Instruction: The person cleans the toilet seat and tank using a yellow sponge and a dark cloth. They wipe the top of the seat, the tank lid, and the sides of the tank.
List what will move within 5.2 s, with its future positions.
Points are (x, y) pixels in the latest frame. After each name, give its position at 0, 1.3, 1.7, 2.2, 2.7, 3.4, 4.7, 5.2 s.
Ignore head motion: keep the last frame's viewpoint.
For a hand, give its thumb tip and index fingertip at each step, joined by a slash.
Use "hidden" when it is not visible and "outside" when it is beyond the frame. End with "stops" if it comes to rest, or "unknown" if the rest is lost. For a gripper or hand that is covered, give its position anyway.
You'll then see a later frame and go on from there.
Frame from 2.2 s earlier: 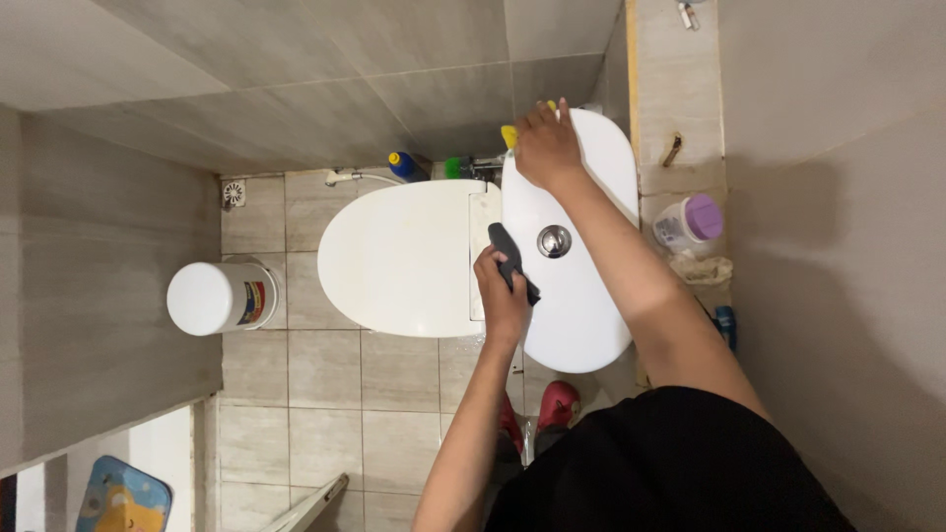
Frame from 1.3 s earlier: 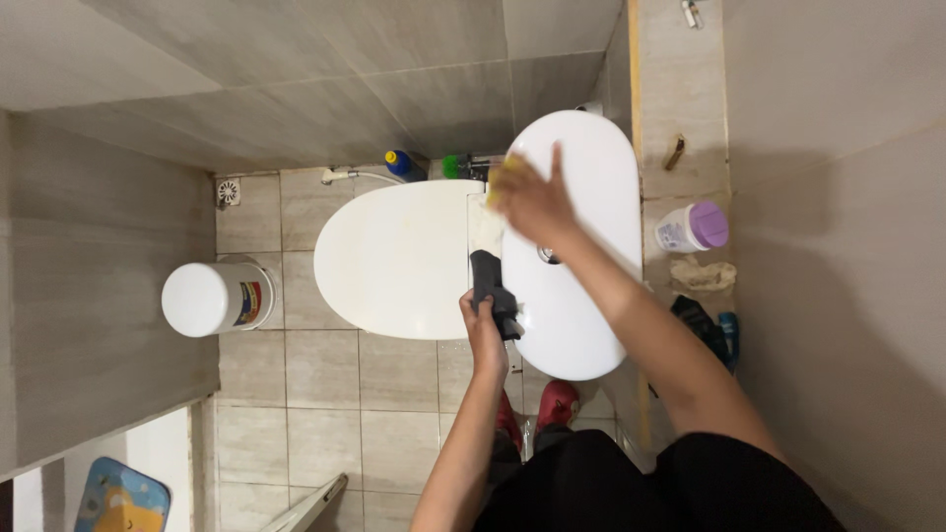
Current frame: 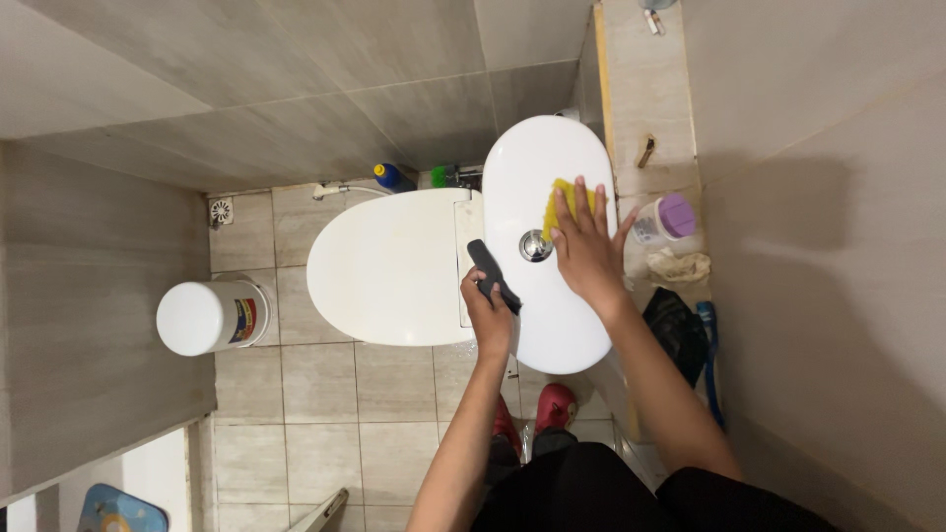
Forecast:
yellow sponge: (569, 208) (483, 223) (481, 161) (539, 121) (585, 145) (492, 157) (544, 125) (598, 168)
right hand: (556, 231)/(560, 191) (478, 247)/(479, 232) (478, 177)/(484, 167) (538, 123)/(547, 111) (572, 161)/(598, 130) (463, 195)/(477, 181) (515, 153)/(527, 114) (548, 187)/(589, 146)

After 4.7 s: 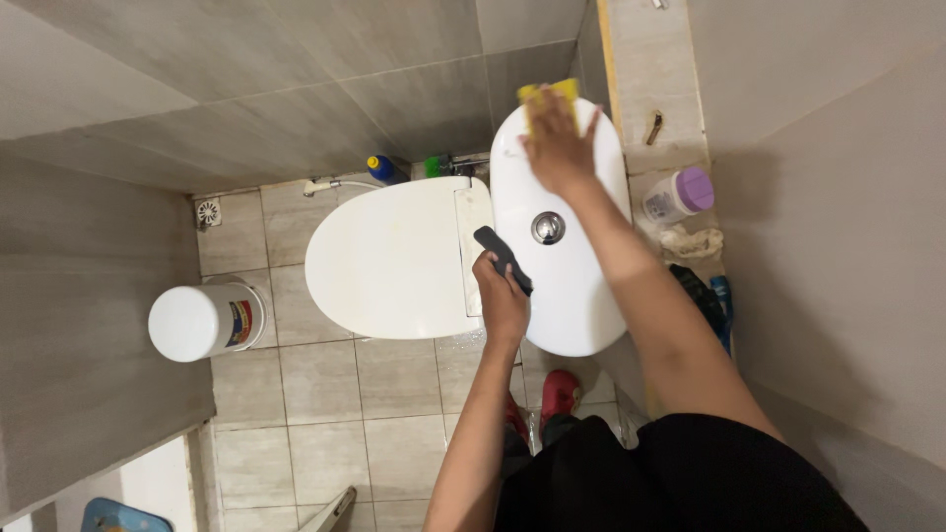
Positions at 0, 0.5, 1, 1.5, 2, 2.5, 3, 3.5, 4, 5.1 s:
yellow sponge: (548, 103) (605, 145) (605, 162) (553, 126) (562, 165) (501, 183) (512, 199) (508, 240) (510, 224) (530, 271)
dark gray cloth: (503, 257) (500, 257) (499, 256) (499, 254) (497, 254) (474, 287) (464, 292) (462, 302) (452, 312) (456, 330)
left hand: (506, 268)/(495, 255) (506, 266)/(492, 252) (507, 265)/(492, 250) (506, 263)/(490, 249) (500, 261)/(490, 252) (458, 290)/(462, 272) (448, 298)/(449, 280) (447, 309)/(450, 292) (434, 321)/(436, 303) (438, 335)/(441, 318)
right hand: (520, 134)/(530, 93) (554, 168)/(595, 123) (572, 188)/(608, 145) (515, 159)/(535, 114) (523, 190)/(547, 151) (479, 227)/(488, 204) (491, 242)/(492, 201) (472, 284)/(483, 234) (481, 265)/(489, 220) (510, 304)/(514, 263)

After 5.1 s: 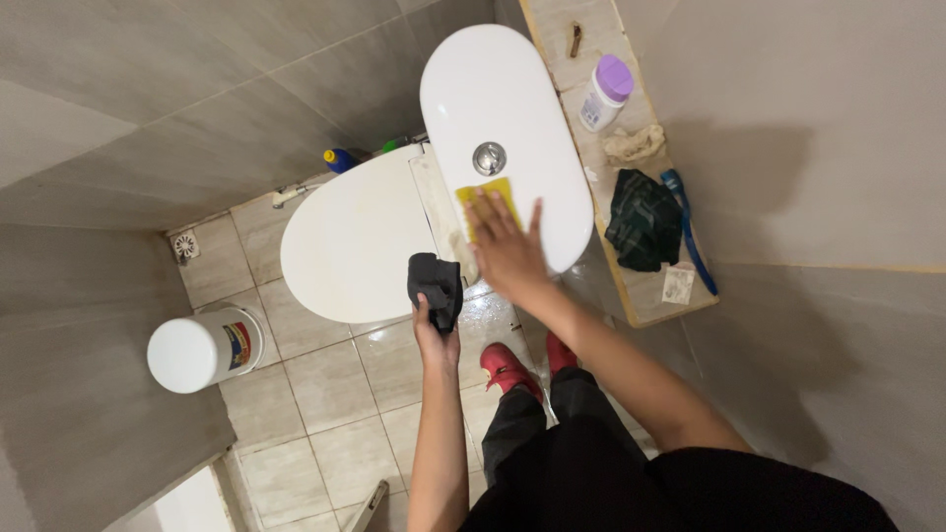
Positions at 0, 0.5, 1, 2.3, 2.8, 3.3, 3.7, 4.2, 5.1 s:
yellow sponge: (486, 205) (524, 136) (537, 173) (543, 128) (569, 157) (554, 127) (550, 228) (572, 171) (502, 226)
dark gray cloth: (436, 288) (457, 275) (476, 253) (473, 244) (473, 245) (470, 245) (472, 249) (464, 248) (448, 260)
left hand: (418, 295)/(420, 281) (443, 281)/(441, 269) (491, 270)/(461, 249) (492, 263)/(458, 242) (492, 262)/(457, 240) (491, 262)/(455, 241) (490, 265)/(456, 242) (471, 271)/(453, 242) (444, 273)/(432, 252)
right hand: (474, 242)/(470, 202) (508, 167)/(506, 128) (521, 209)/(519, 172) (519, 161)/(525, 120) (547, 188)/(572, 141) (522, 164)/(539, 116) (527, 269)/(536, 222) (537, 205)/(565, 157) (490, 276)/(483, 225)

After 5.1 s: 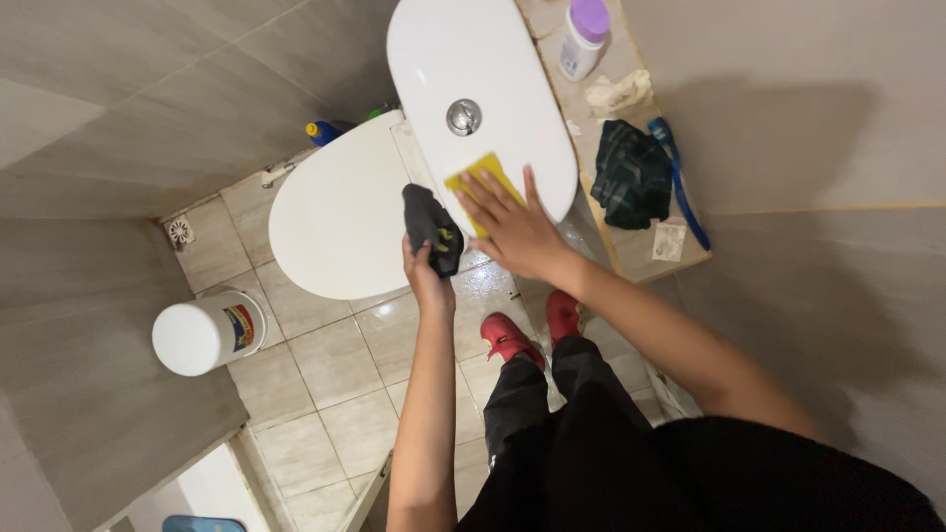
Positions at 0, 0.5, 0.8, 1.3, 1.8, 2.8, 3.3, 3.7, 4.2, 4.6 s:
yellow sponge: (482, 189) (466, 149) (455, 183) (426, 120) (450, 167) (439, 145) (489, 228) (479, 219) (561, 191) (561, 194)
dark gray cloth: (432, 229) (399, 244) (398, 248) (379, 268) (387, 263) (383, 260) (372, 267) (405, 244) (435, 237) (449, 235)
left hand: (428, 242)/(415, 221) (392, 259)/(383, 237) (393, 264)/(383, 242) (377, 282)/(364, 262) (386, 278)/(375, 257) (383, 277)/(371, 259) (371, 282)/(359, 261) (402, 263)/(391, 240) (431, 256)/(418, 232) (455, 251)/(437, 227)
right hand: (472, 242)/(462, 190) (444, 200)/(441, 149) (445, 237)/(440, 203) (418, 174)/(426, 150) (449, 210)/(433, 178) (437, 195)/(430, 175) (509, 265)/(487, 247) (500, 259)/(463, 234) (542, 229)/(552, 181) (540, 235)/(548, 188)

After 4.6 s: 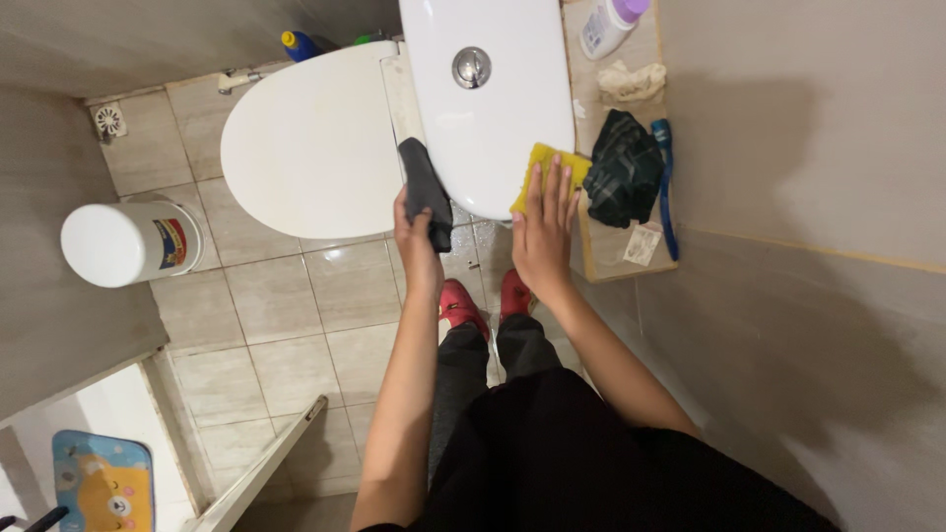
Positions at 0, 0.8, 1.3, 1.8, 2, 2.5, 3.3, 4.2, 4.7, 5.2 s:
yellow sponge: (550, 174) (543, 159) (529, 166) (526, 173) (486, 177) (463, 177) (433, 112) (438, 105) (426, 91) (445, 111)
dark gray cloth: (426, 192) (440, 174) (384, 191) (381, 165) stops
left hand: (428, 211)/(413, 181) (444, 196)/(424, 170) (372, 198)/(357, 180) (396, 221)/(393, 200) (422, 217)/(426, 195) (486, 218)/(460, 169) (442, 134)/(425, 105) (446, 120)/(437, 94) (439, 114)/(430, 79) (455, 115)/(447, 103)
right hand: (520, 212)/(538, 165) (511, 198)/(526, 147) (493, 192)/(515, 150) (492, 195)/(511, 154) (470, 206)/(498, 161) (532, 169)/(541, 128) (483, 141)/(467, 97) (487, 144)/(473, 107) (472, 142)/(467, 101) (475, 136)/(465, 97)

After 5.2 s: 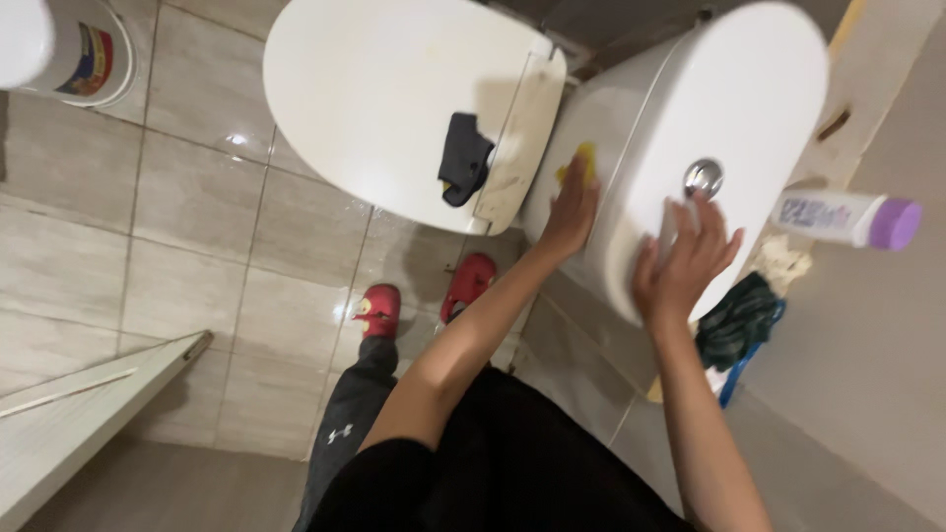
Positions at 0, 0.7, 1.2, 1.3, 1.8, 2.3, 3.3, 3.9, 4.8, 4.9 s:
yellow sponge: (579, 166) (606, 107) (665, 57) (674, 47) (582, 137) (649, 55) (568, 143) (585, 103) (563, 139) (553, 158)
left hand: (595, 181)/(578, 155) (608, 127)/(605, 101) (661, 86)/(667, 52) (667, 67)/(681, 36) (592, 147)/(583, 128) (640, 62)/(654, 49) (576, 155)/(570, 137) (591, 111)/(587, 99) (571, 151)/(564, 138) (559, 170)/(553, 156)
right hand: (651, 242)/(673, 206) (715, 129)/(715, 95) (720, 115)/(717, 83) (719, 116)/(716, 85) (693, 120)/(726, 87) (690, 109)/(726, 85) (697, 101)/(723, 82) (701, 108)/(722, 82) (696, 104)/(720, 79) (704, 112)/(714, 83)

